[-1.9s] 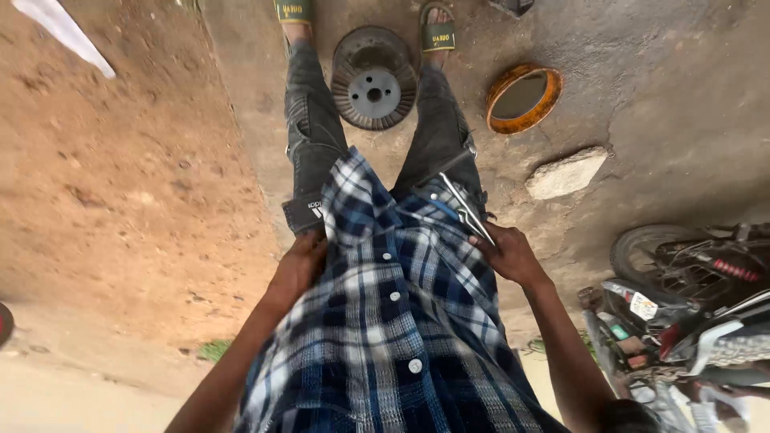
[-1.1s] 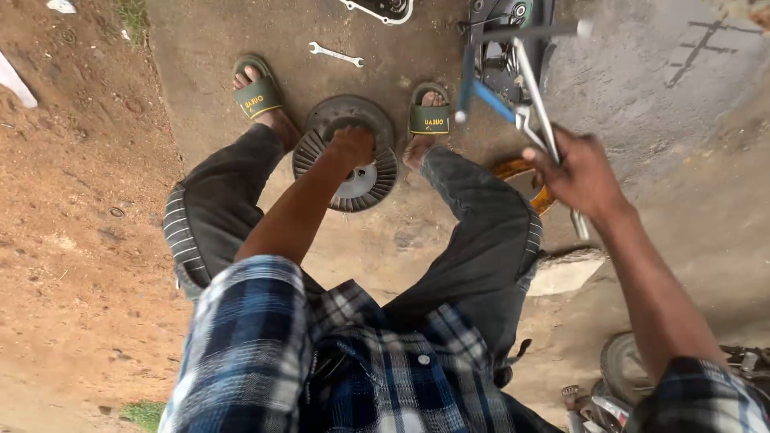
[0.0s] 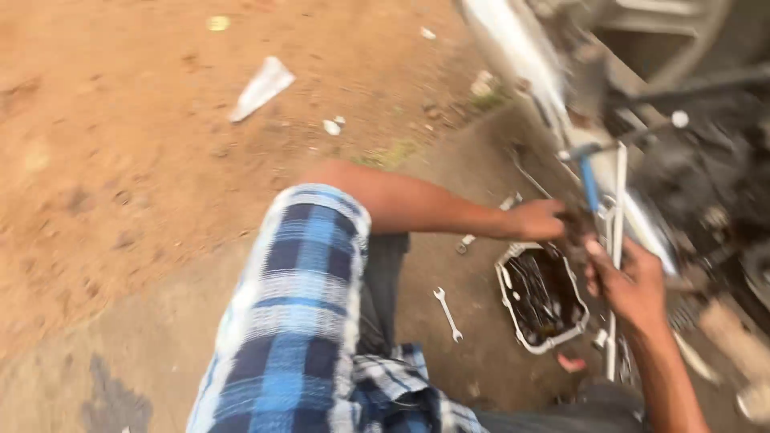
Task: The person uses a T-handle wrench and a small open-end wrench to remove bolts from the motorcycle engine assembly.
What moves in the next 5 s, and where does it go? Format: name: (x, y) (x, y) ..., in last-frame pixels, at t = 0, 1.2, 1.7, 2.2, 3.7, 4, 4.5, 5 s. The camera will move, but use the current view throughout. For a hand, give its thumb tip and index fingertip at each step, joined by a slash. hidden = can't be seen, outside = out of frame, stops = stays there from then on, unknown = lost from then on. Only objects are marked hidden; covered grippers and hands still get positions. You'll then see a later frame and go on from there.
silver T-handle wrench: (618, 210) hidden hidden outside (744, 344) (719, 350) (687, 325) (702, 329)
blue T-handle wrench: (591, 192) (589, 206) (611, 265) stops
slim silver ring spanner: (608, 229) (558, 243) (600, 277) stops
left hand: (566, 236)/(584, 226) (539, 180)/(535, 184) (588, 180)/(570, 172) outside outside outside (683, 419)/(697, 400) outside/(634, 407)

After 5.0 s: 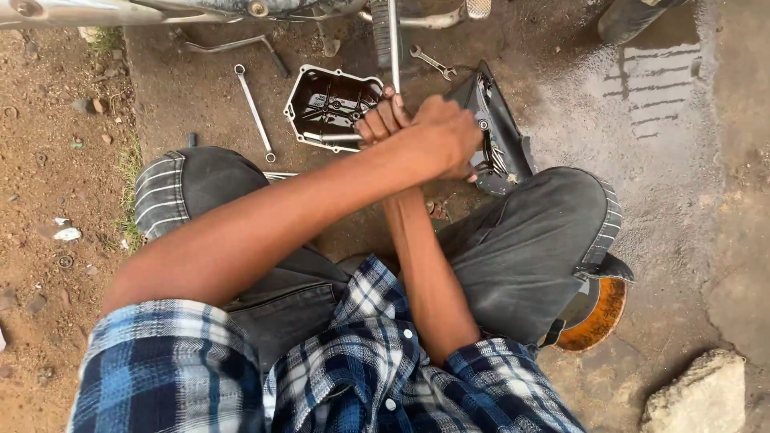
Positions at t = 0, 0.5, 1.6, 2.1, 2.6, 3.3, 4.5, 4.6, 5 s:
silver T-handle wrench: (395, 63) (396, 68) (421, 68) (406, 64) (408, 63) (396, 61) (398, 65) (395, 73) (423, 95)
left hand: (463, 184)/(446, 150) (470, 160)/(449, 151) (475, 121)/(477, 104) (418, 86)/(399, 73) (426, 92)/(406, 96) (405, 80)/(395, 85) outside unknown
right hand: (403, 103)/(390, 97) (423, 106)/(394, 108) (443, 114)/(420, 94) (409, 87)/(399, 81) (533, 60)/(508, 47) (619, 78)/(556, 57) (382, 142)/(389, 130) (414, 128)/(410, 132) (442, 126)/(473, 129)

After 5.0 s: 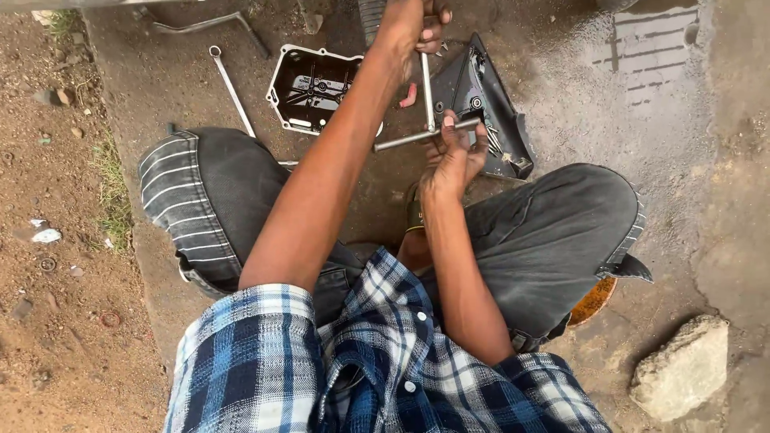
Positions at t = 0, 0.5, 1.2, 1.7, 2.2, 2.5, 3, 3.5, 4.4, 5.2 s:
silver T-handle wrench: (427, 87) (415, 84) (397, 85) (396, 86) (392, 84) (398, 81) (390, 81) (394, 74) (384, 62) (361, 35)
left hand: outside/(436, 5) outside/(428, 6) outside/(415, 10) outside/(412, 1) outside outside outside/(386, 14) (405, 99)/(390, 109) (364, 71)/(372, 78) (376, 7)/(378, 20)
right hand: (448, 121)/(480, 121) (443, 120)/(489, 110) (422, 121)/(413, 104) (377, 111)/(380, 98) (381, 115)/(378, 102) (391, 113)/(381, 95) (376, 113)/(378, 89) (509, 99)/(483, 79) (514, 85)/(449, 63) (379, 110)/(395, 96)

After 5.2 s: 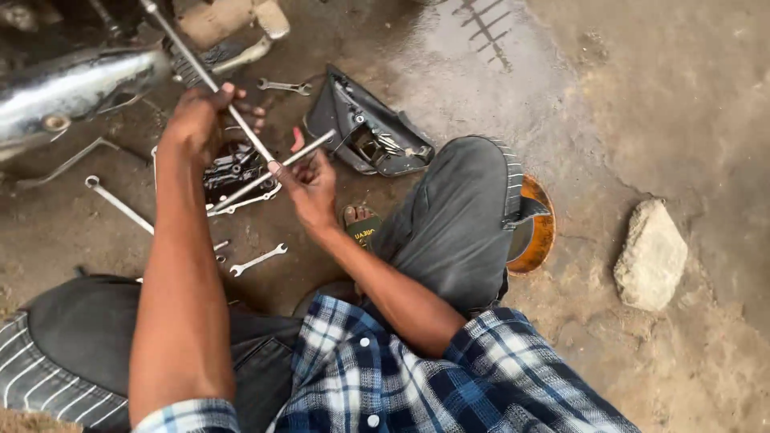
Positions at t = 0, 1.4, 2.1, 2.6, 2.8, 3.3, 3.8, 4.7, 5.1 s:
silver T-handle wrench: (235, 114) hidden (253, 140) (236, 130) (235, 127) (213, 120) (247, 133) (264, 121) (264, 129)
right hand: (278, 168)/(287, 151) (313, 177)/(298, 191) (296, 157)/(292, 159) (423, 108)/(357, 95) (411, 99)/(339, 95) (335, 108)/(316, 122) (268, 189)/(281, 151) (281, 209)/(266, 179) (291, 207)/(271, 204)

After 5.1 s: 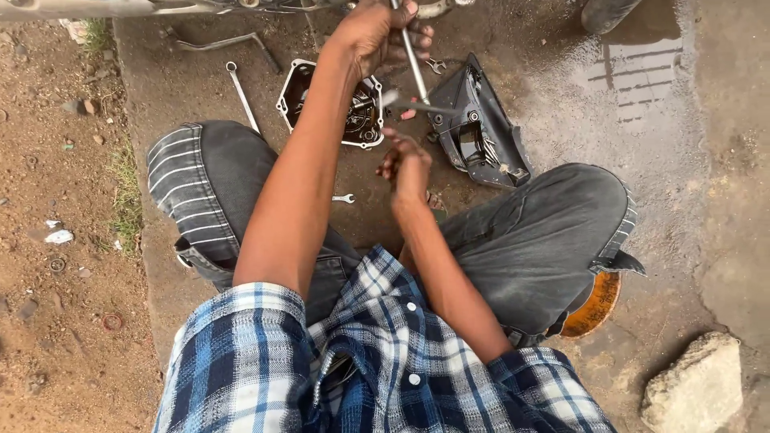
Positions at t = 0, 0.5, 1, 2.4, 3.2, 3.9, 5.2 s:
silver T-handle wrench: (413, 60) (413, 71) (408, 71) (411, 70) (416, 78) (409, 73) (414, 66)
left hand: (413, 10)/(417, 12) (419, 25)/(417, 21) (411, 25)/(409, 20) (404, 1)/(412, 15) outside/(425, 15) (416, 0)/(423, 11) (437, 3)/(424, 8)
right hand: (400, 144)/(383, 134) (424, 115)/(443, 104) (420, 113)/(471, 109) (386, 141)/(391, 123) (417, 106)/(411, 83) (412, 102)/(400, 81) (411, 102)/(403, 93)

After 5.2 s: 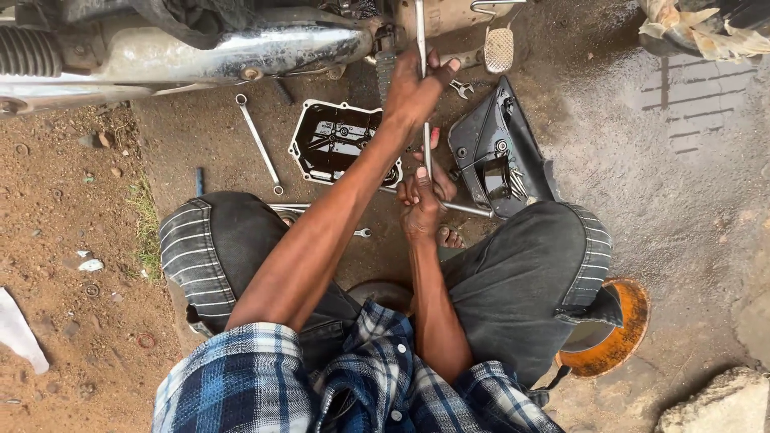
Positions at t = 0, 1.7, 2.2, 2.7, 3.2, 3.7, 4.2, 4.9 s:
silver T-handle wrench: (426, 130) (660, 14) (713, 20) (739, 6) (530, 104) (429, 155) (430, 147) (416, 123)
left hand: (452, 67)/(438, 67) outside outside outside outside/(521, 2) (443, 26)/(462, 49) (458, 31)/(465, 44) (458, 25)/(444, 23)
right hand: (421, 168)/(414, 155) (698, 30)/(724, 36) outside outside (587, 144)/(562, 117) (425, 200)/(434, 158) (458, 189)/(429, 155) (414, 192)/(410, 144)

